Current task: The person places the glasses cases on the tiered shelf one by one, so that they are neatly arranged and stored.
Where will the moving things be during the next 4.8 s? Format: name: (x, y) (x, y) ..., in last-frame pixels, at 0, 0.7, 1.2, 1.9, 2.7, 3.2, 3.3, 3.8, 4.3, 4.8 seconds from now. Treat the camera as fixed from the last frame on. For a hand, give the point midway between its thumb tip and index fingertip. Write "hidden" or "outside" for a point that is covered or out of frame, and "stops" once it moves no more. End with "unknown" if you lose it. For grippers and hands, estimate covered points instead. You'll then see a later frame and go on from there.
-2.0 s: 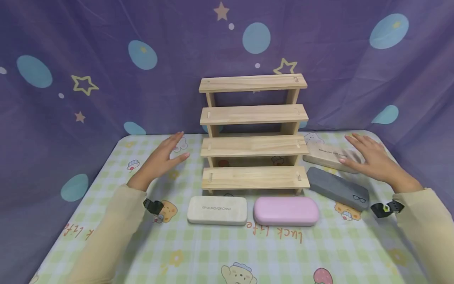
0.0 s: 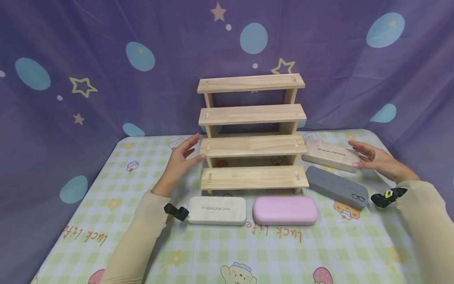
beige glasses case: (331, 156) (331, 156) (331, 155) (333, 157) (337, 153) (346, 144) (349, 142) (354, 132) (340, 124) (317, 118)
right hand: (346, 153) (342, 155) (341, 156) (341, 159) (346, 155) (357, 146) (360, 143) (365, 132) (350, 123) (327, 115)

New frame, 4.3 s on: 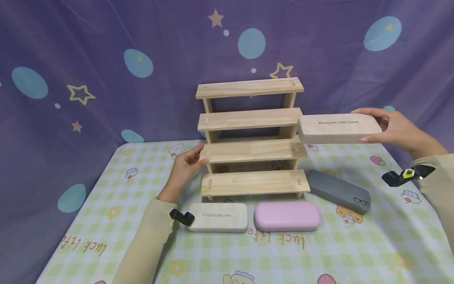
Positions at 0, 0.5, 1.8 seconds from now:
beige glasses case: (340, 128) (316, 121) (264, 82)
right hand: (350, 126) (327, 118) (276, 80)

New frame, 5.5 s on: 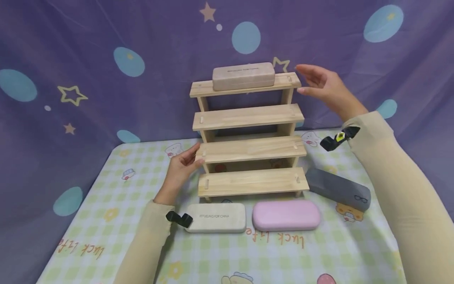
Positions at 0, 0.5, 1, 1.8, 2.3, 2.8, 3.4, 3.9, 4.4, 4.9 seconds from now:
dark gray glasses case: (338, 189) (338, 189) (338, 189) (338, 189) (338, 189) (338, 189) (338, 187) (337, 187) (340, 188) (350, 184)
right hand: (292, 80) (307, 120) (312, 140) (333, 170) (344, 179) (347, 184) (341, 187) (339, 189) (342, 188) (356, 185)

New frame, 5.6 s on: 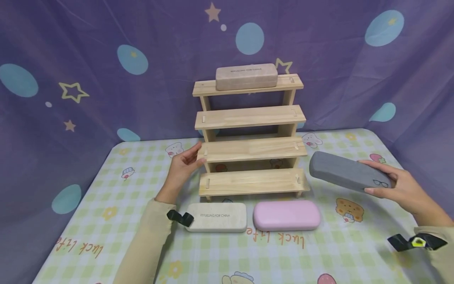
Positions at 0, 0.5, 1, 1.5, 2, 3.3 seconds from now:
dark gray glasses case: (349, 173) (333, 167) (314, 150) (290, 132) (271, 118) (246, 112)
right hand: (357, 174) (341, 167) (321, 148) (296, 128) (277, 115) (252, 107)

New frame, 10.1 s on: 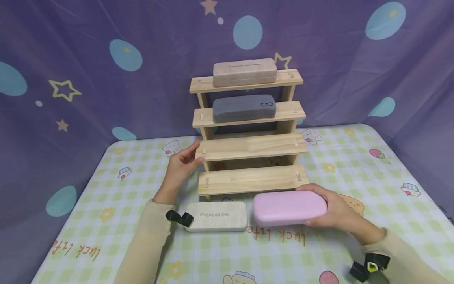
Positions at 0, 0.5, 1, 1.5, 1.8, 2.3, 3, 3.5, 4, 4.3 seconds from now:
pink glasses case: (289, 207) (289, 193) (277, 170) (263, 155) (255, 150) (251, 143) stops
right hand: (295, 205) (295, 191) (284, 169) (268, 152) (261, 147) (257, 141) stops

